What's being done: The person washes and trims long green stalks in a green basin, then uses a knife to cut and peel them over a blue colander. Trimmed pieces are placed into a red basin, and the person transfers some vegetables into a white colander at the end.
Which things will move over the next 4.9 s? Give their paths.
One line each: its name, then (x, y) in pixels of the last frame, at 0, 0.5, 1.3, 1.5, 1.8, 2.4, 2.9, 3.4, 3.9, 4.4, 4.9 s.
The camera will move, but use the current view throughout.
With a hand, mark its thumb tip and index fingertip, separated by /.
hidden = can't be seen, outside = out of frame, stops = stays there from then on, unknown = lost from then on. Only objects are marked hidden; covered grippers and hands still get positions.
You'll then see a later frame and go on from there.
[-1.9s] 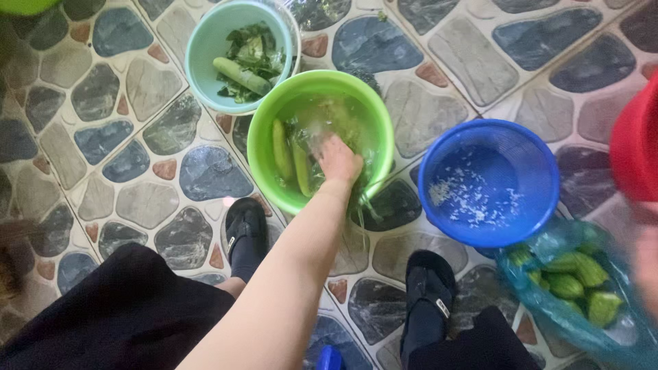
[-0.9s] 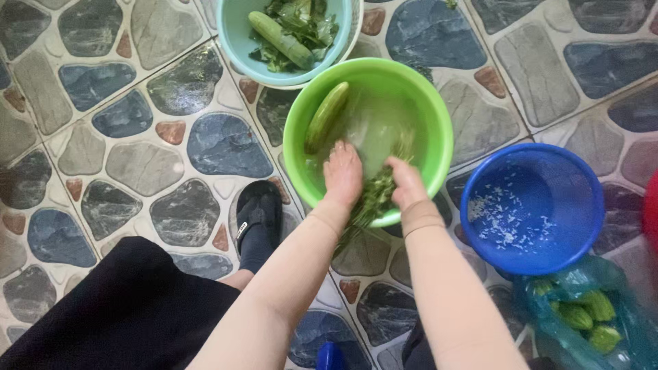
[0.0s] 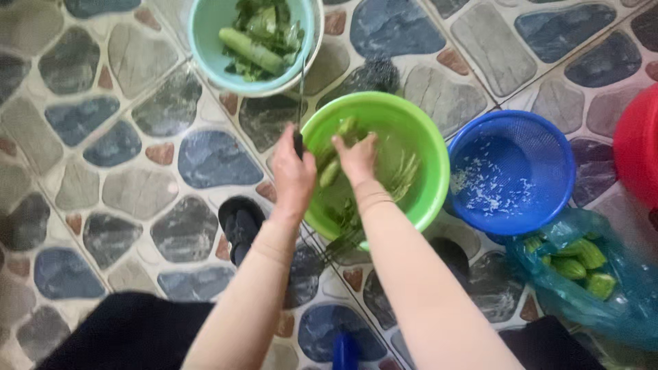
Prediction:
black-handled kitchen knife: (301, 118) (339, 120) (331, 137) (328, 129) (330, 131) (325, 132) (325, 152) (374, 136) (370, 134) (352, 135) (346, 141)
bunch of leafy cilantro: (389, 195) (389, 195) (389, 195) (389, 195) (389, 195) (389, 195) (389, 195) (376, 186) (376, 187) (375, 189) (369, 186)
green cucumber: (337, 147) (355, 140) hidden hidden hidden outside outside hidden hidden hidden hidden
green cucumber: (330, 172) hidden hidden hidden hidden outside hidden hidden hidden hidden hidden
metal spoon: hidden hidden (373, 155) (373, 155) (405, 145) (499, 117) (495, 147) (492, 171) stops
left hand: (307, 149)/(292, 122) (340, 153)/(339, 143) (330, 162)/(326, 154) (326, 159)/(324, 154) (328, 162)/(325, 152) (340, 152)/(335, 144) (332, 162)/(326, 153) (363, 165)/(361, 156) (372, 162)/(371, 159) (364, 166)/(365, 165) (359, 170)/(358, 171)
right hand: (334, 140)/(368, 136) (356, 148)/(374, 127) unknown

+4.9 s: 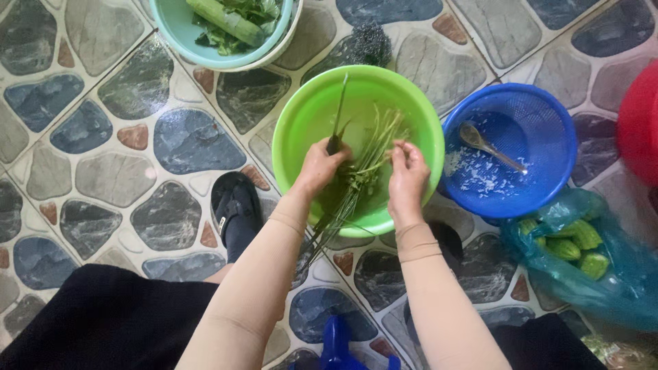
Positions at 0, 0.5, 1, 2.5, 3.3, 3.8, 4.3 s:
black-handled kitchen knife: (338, 118) (329, 126) (329, 118) (297, 102) (266, 103) (278, 103) (276, 104)
bunch of long green onions: (350, 195) (352, 190) (353, 192) (364, 189) (366, 198) (401, 164) (401, 164)
bunch of leafy cilantro: (362, 170) (341, 173) (331, 170) (312, 139) (287, 145) stops
left hand: (352, 151)/(351, 151) (340, 143)/(339, 141) (344, 145)/(339, 139) (326, 141)/(321, 126) (295, 129)/(289, 110) (301, 136)/(298, 117) (299, 134)/(295, 113)
right hand: (395, 148)/(394, 140) (388, 150)/(403, 143) (368, 150)/(372, 143) (375, 121)/(381, 109) (344, 180)/(346, 175) (353, 179)/(354, 174) (361, 176)/(353, 165)

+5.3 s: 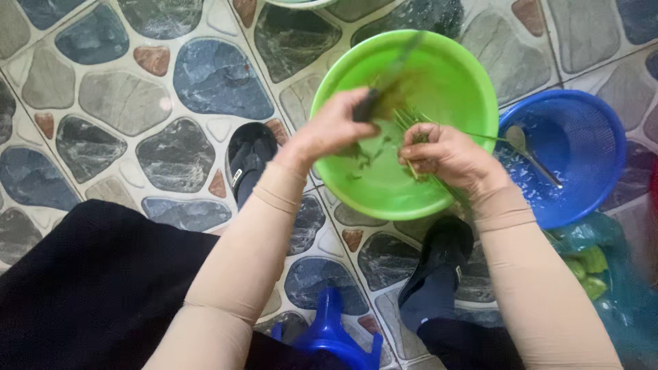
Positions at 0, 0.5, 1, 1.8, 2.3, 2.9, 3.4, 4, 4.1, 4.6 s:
black-handled kitchen knife: (382, 82) (432, 89) (402, 74) hidden hidden outside outside hidden hidden outside
bunch of leafy cilantro: (370, 115) (402, 133) (372, 146) (582, 83) outside (618, 215) (626, 225) outside outside outside
left hand: (377, 131)/(385, 105) (406, 132)/(403, 123) (365, 125)/(362, 124) (528, 62)/(540, 16) outside outside (602, 169)/(584, 190) (596, 187)/(583, 165) (589, 170)/(576, 149) (531, 133)/(522, 111)
right hand: (408, 155)/(406, 145) (408, 121)/(396, 110) (382, 128)/(373, 125) (581, 95)/(556, 79) outside (622, 203)/(603, 178) (643, 203)/(627, 206) outside outside outside

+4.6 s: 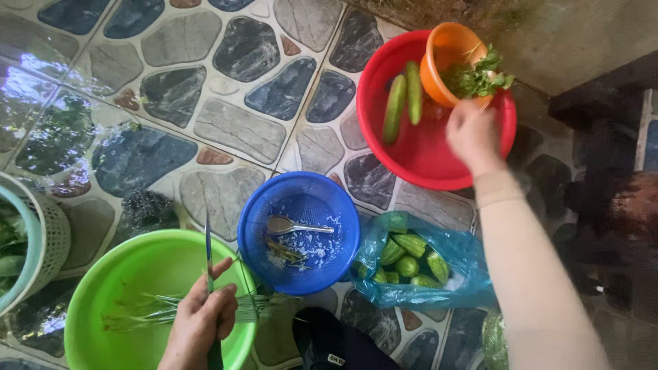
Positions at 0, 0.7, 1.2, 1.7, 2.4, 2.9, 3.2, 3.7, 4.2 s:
black-handled kitchen knife: (210, 283) outside outside outside outside (189, 337) (160, 348) stops
bunch of long green onions: (173, 310) (173, 310) (190, 299) (131, 362) (183, 333) (249, 304) (191, 304) (186, 209) hidden
left hand: (230, 288)/(229, 266) (108, 350)/(66, 332) outside outside/(140, 332) (172, 301)/(186, 290) (206, 299)/(184, 299) (183, 298)/(145, 292) (176, 283)/(164, 267) (273, 202)/(273, 187)
right hand: (459, 118)/(459, 117) (361, 170)/(367, 164) (177, 309)/(180, 271) (166, 328)/(174, 324) (186, 311)/(182, 296) (236, 259)/(237, 253) (199, 257)/(193, 251) (229, 101)/(247, 126) unknown

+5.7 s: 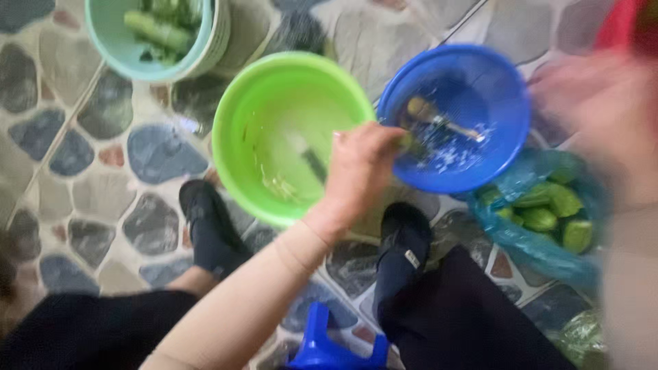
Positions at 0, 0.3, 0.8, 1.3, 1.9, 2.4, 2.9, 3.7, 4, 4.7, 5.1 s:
black-handled kitchen knife: (306, 154) (306, 154) (306, 154) (273, 179) (13, 200) (65, 186) (217, 205) (574, 259) (613, 154) (598, 166) (624, 280)
pale green onion stalk piece: hidden hidden hidden hidden hidden (310, 162) (309, 165) (570, 230) (656, 266) (548, 178) (580, 180)
left hand: (392, 150)/(399, 140) (437, 167)/(450, 138) (298, 197)/(305, 183) (334, 190)/(324, 182) (168, 184)/(166, 143) (195, 170)/(198, 151) (296, 187)/(296, 181) (536, 181)/(527, 171) (519, 132)/(512, 117) (552, 151)/(537, 154) (585, 179)/(583, 173)
right hand: (542, 115)/(538, 100) (461, 143)/(457, 139) outside unknown

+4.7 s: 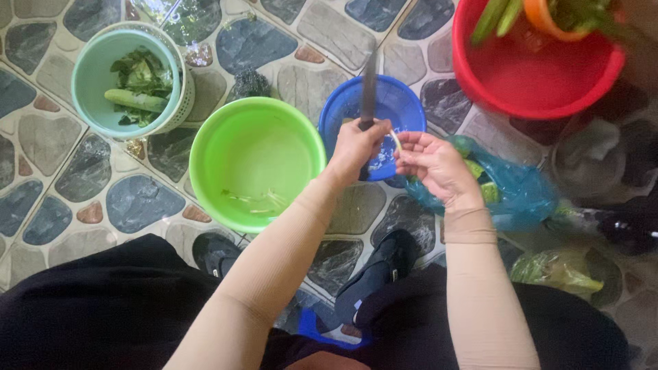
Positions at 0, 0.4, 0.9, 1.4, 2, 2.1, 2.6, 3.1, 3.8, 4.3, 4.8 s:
black-handled kitchen knife: (368, 108) (377, 152) (403, 135) (406, 126) (387, 109) (374, 109) (188, 162) (116, 182) (254, 179) (325, 167) (381, 122)
pale green onion stalk piece: (396, 141) (414, 137) (412, 137) (422, 145) (420, 139) (430, 132) hidden hidden (523, 56) stops
few pale onion root ends: hidden hidden hidden hidden hidden hidden hidden (273, 204) (291, 179) (326, 187) (407, 166)
left hand: (388, 123)/(386, 129) (390, 126)/(400, 127) (400, 135)/(408, 134) (400, 125)/(408, 124) (387, 131)/(387, 127) (377, 134)/(375, 121) (215, 176)/(206, 154) (148, 193)/(135, 172) (264, 204)/(264, 197) (316, 203)/(317, 193) (374, 142)/(366, 141)
right hand: (405, 153)/(398, 139) (418, 149)/(413, 135) (416, 150)/(411, 138) (429, 154)/(422, 138) (426, 146)/(429, 125) (440, 134)/(445, 113) (463, 72)/(460, 63) (274, 200)/(272, 199) (289, 178)/(287, 162) (331, 201)/(323, 177) (428, 181)/(418, 172)

